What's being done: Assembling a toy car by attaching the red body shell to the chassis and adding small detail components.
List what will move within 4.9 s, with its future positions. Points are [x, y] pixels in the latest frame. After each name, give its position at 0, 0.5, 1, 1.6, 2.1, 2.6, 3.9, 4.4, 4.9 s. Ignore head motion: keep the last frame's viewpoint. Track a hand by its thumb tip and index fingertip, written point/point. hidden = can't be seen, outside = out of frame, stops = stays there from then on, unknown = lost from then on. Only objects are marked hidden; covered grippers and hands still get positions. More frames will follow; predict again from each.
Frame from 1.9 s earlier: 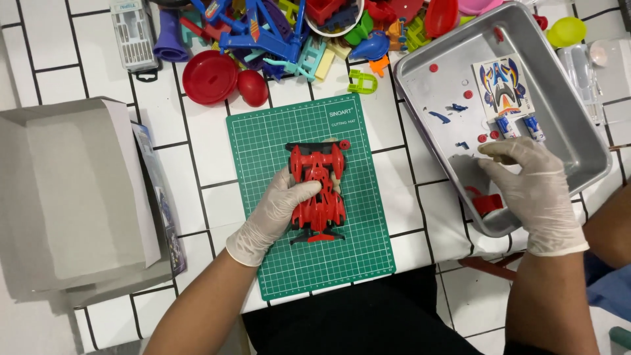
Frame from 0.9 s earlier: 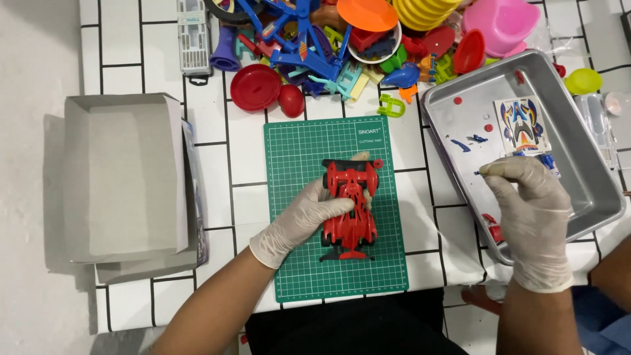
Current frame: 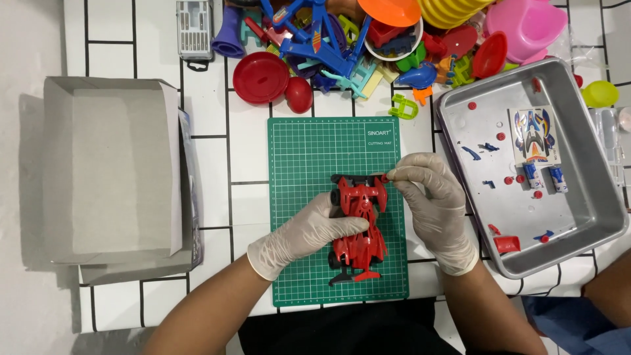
tiny metal screw: [385, 177] [383, 176] [382, 175] [382, 175] [384, 176] [382, 173] [387, 178] [392, 184] [398, 192]
left hand: [372, 226]/[377, 211] [374, 225]/[379, 210] [373, 228]/[376, 210] [373, 232]/[376, 207] [374, 232]/[379, 204] [367, 227]/[370, 204] [370, 233]/[375, 205] [371, 237]/[379, 211] [371, 240]/[377, 220]
right hand: [389, 179]/[391, 175] [387, 177]/[388, 174] [385, 177]/[388, 172] [387, 175]/[389, 174] [387, 176]/[390, 175] [388, 177]/[393, 171] [392, 183]/[398, 176] [386, 190]/[393, 179] [392, 198]/[399, 185]

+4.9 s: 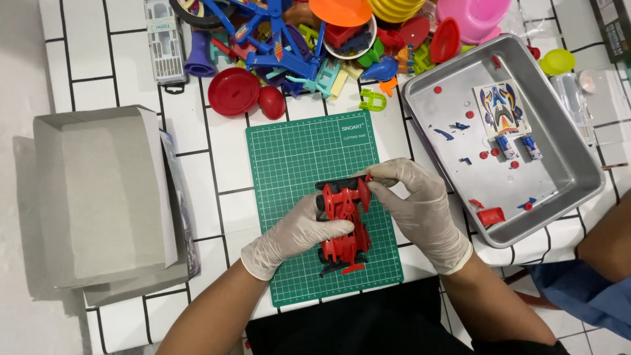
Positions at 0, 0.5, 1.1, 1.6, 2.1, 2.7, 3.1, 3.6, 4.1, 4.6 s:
red toy car: [343, 224] [340, 221] [340, 227] [340, 248] [339, 251] [338, 251] [335, 250] [333, 249] [332, 243] [338, 239]
small red roller: [483, 155] [483, 155] [485, 154] [383, 188] [346, 201] [343, 200] [342, 201] [340, 199] [338, 194] [342, 189]
tiny metal screw: [369, 177] [365, 174] [377, 192] [385, 224] [386, 231] [382, 230] [380, 228] [377, 224] [374, 220] [380, 215]
left hand: [353, 227]/[357, 208] [347, 217]/[353, 195] [351, 222]/[357, 209] [350, 248]/[367, 219] [350, 254]/[368, 227] [348, 259]/[366, 233] [345, 255]/[361, 231] [346, 255]/[361, 228] [345, 240]/[356, 228] [350, 233]/[368, 207]
right hand: [365, 184]/[368, 170] [495, 159]/[494, 143] [484, 161]/[489, 154] [377, 199]/[376, 179] [348, 208]/[339, 191] [346, 204]/[334, 191] [345, 205]/[333, 193] [346, 205]/[333, 192] [399, 195]/[395, 184] [507, 160]/[505, 142]

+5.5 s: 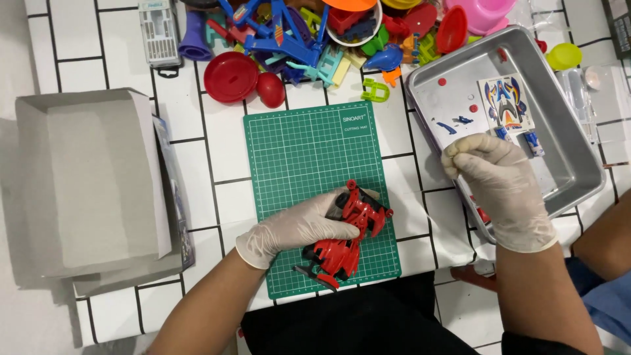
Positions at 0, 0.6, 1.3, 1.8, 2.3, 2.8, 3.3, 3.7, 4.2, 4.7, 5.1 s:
red toy car: [346, 235] [343, 250] [343, 251] [342, 249] [340, 250] stops
small red roller: [351, 184] [352, 196] [351, 196] [349, 194] [346, 195] stops
tiny metal screw: [389, 212] [387, 232] [386, 230] hidden hidden hidden hidden hidden hidden hidden hidden
tiny metal screw: [451, 155] [354, 193] [350, 194] stops
left hand: [361, 231]/[378, 198] [353, 253]/[370, 217] [352, 251]/[370, 216] [352, 249]/[369, 219] [353, 248]/[367, 219] [358, 246]/[365, 219] [357, 248]/[363, 220] [356, 250]/[366, 223] [354, 251]/[362, 225] [354, 253]/[365, 223] [350, 251]/[360, 226]
right hand: [456, 160]/[454, 151] [356, 191]/[357, 190] [350, 194]/[351, 193] [348, 193]/[346, 189] [346, 194]/[343, 189] [344, 190]/[346, 186] [347, 191]/[350, 187] [352, 193]/[347, 188] [348, 195]/[348, 192] stops

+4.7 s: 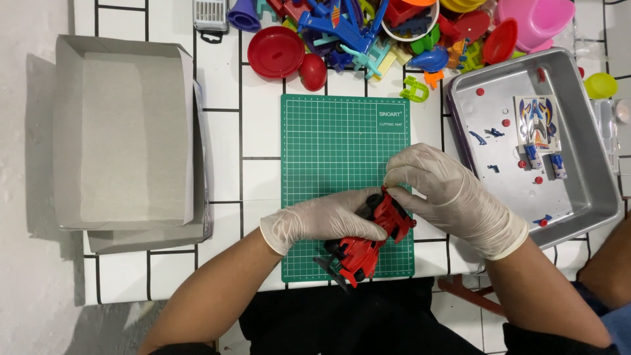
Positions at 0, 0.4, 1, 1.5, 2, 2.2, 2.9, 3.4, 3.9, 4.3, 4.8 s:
red toy car: [370, 238] [369, 237] [373, 222] [366, 176] [370, 160] [367, 155] stops
small red roller: [385, 188] [384, 187] [381, 171] [341, 128] [335, 121] [329, 119] stops
small red roller: [522, 165] [522, 165] [522, 165] [522, 165] [522, 163] [523, 164] [453, 184] [422, 183] [417, 187] [412, 191] [408, 190]
tiny metal screw: hidden hidden [416, 200] [394, 129] [387, 108] [381, 102] [370, 97] [373, 98] stops
tiny metal screw: [385, 186] [384, 185] [381, 171] [341, 127] [336, 120] [329, 119] stops
left hand: [388, 243]/[395, 216] [387, 240]/[393, 218] [391, 228]/[396, 198] [372, 162]/[377, 148] [370, 156]/[379, 138] [363, 151]/[376, 138] [361, 146]/[360, 140] [372, 150]/[366, 138] stops
right hand: [385, 187]/[387, 182] [384, 184]/[386, 182] [409, 182]/[408, 160] [549, 158]/[548, 147] [524, 169]/[524, 157] [524, 169]/[523, 162] [448, 186]/[451, 174] [426, 184]/[426, 181] [413, 195]/[415, 176] [404, 197]/[409, 178] [403, 195]/[404, 178]

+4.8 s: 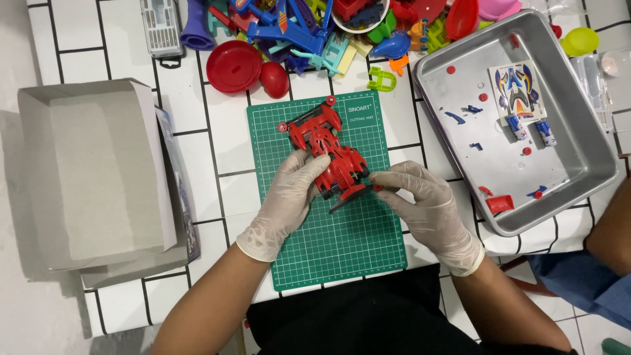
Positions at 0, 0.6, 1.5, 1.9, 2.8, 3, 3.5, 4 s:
red toy car: [328, 155] [323, 150] [325, 147] [350, 140] [355, 145] [353, 146] [334, 167] [325, 168]
small red roller: [283, 127] [276, 125] [279, 127] [301, 127] [304, 136] [298, 143] [276, 171] [266, 173]
small red roller: [378, 186] [375, 180] [379, 173] [408, 155] [414, 157] [416, 153] [401, 172] [391, 173]
tiny metal screw: [330, 101] [324, 96] [321, 92] [338, 86] [340, 96] [332, 96] [307, 116] [298, 116]
tiny metal screw: [283, 127] [276, 125] [279, 127] [301, 127] [304, 136] [298, 143] [276, 171] [266, 173]
tiny metal screw: hidden hidden hidden hidden [465, 105] [463, 121] [414, 170] [395, 169]
left hand: [337, 154]/[333, 142] [328, 148]/[326, 137] [322, 151]/[321, 146] [345, 144]/[352, 140] [361, 151]/[363, 144] [361, 149]/[365, 139] [356, 172]/[361, 155] [344, 177]/[346, 148]
right hand: [373, 193]/[370, 176] [373, 195]/[379, 176] [472, 190]/[485, 193] [501, 144]/[495, 131] [466, 117]/[466, 110] [464, 128]/[466, 121] [413, 175]/[416, 168] [396, 172]/[399, 170]

